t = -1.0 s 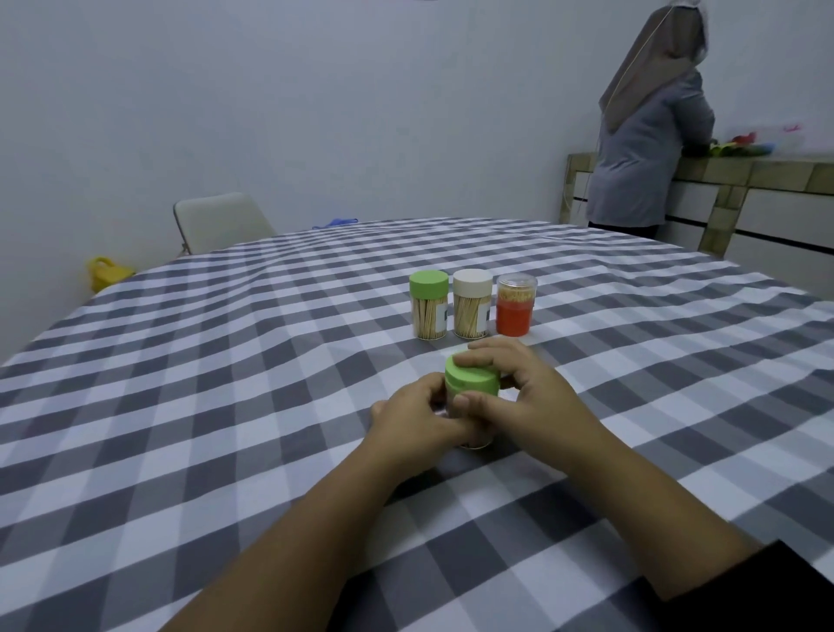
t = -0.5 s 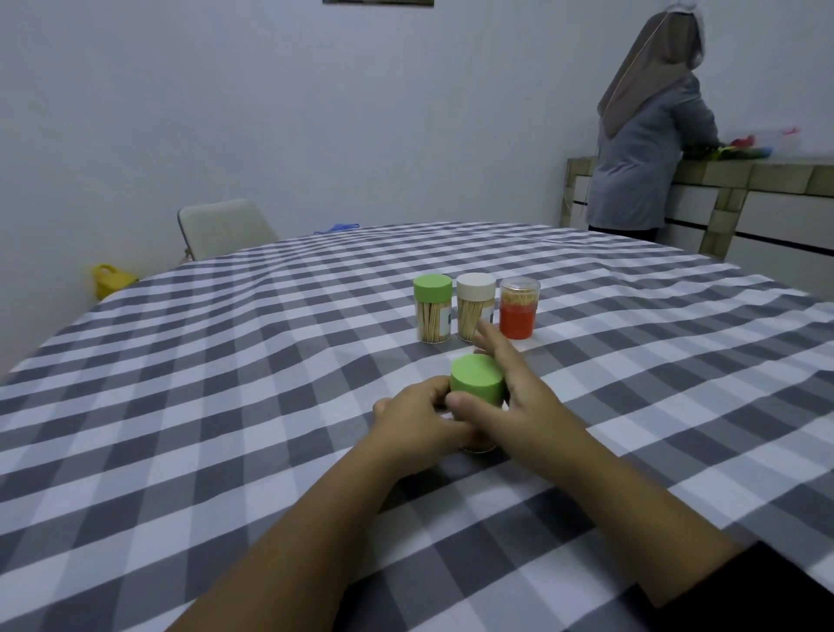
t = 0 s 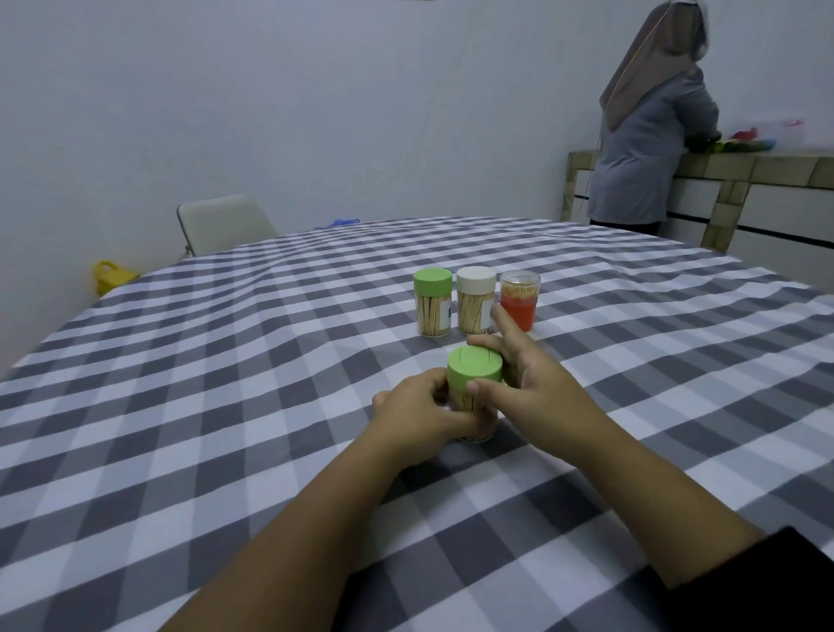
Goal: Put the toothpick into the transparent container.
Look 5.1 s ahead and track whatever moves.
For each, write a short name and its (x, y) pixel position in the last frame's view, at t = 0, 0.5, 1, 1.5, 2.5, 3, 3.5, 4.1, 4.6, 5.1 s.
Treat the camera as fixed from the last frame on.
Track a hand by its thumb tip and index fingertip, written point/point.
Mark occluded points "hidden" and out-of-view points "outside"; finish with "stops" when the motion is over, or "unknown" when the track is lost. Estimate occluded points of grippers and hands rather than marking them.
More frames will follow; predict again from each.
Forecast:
green-lidded toothpick jar: (474, 391) (477, 392) (480, 393) (478, 392) (472, 393) (473, 393) (474, 394) (475, 394) (472, 393) (394, 307)
left hand: (499, 418)/(483, 389) (502, 419)/(484, 391) (497, 421)/(482, 399) (497, 423)/(485, 396) (490, 426)/(482, 395) (489, 427)/(480, 400) (500, 424)/(481, 393) (503, 420)/(481, 392) (493, 422)/(479, 398) (420, 320)/(381, 291)
right hand: (465, 383)/(489, 296) (464, 385)/(495, 292) (443, 376)/(508, 277) (437, 382)/(488, 287) (439, 388)/(472, 315) (425, 388)/(464, 312) (458, 381)/(479, 296) (447, 381)/(492, 284) (444, 381)/(484, 296) (475, 322)/(522, 275)

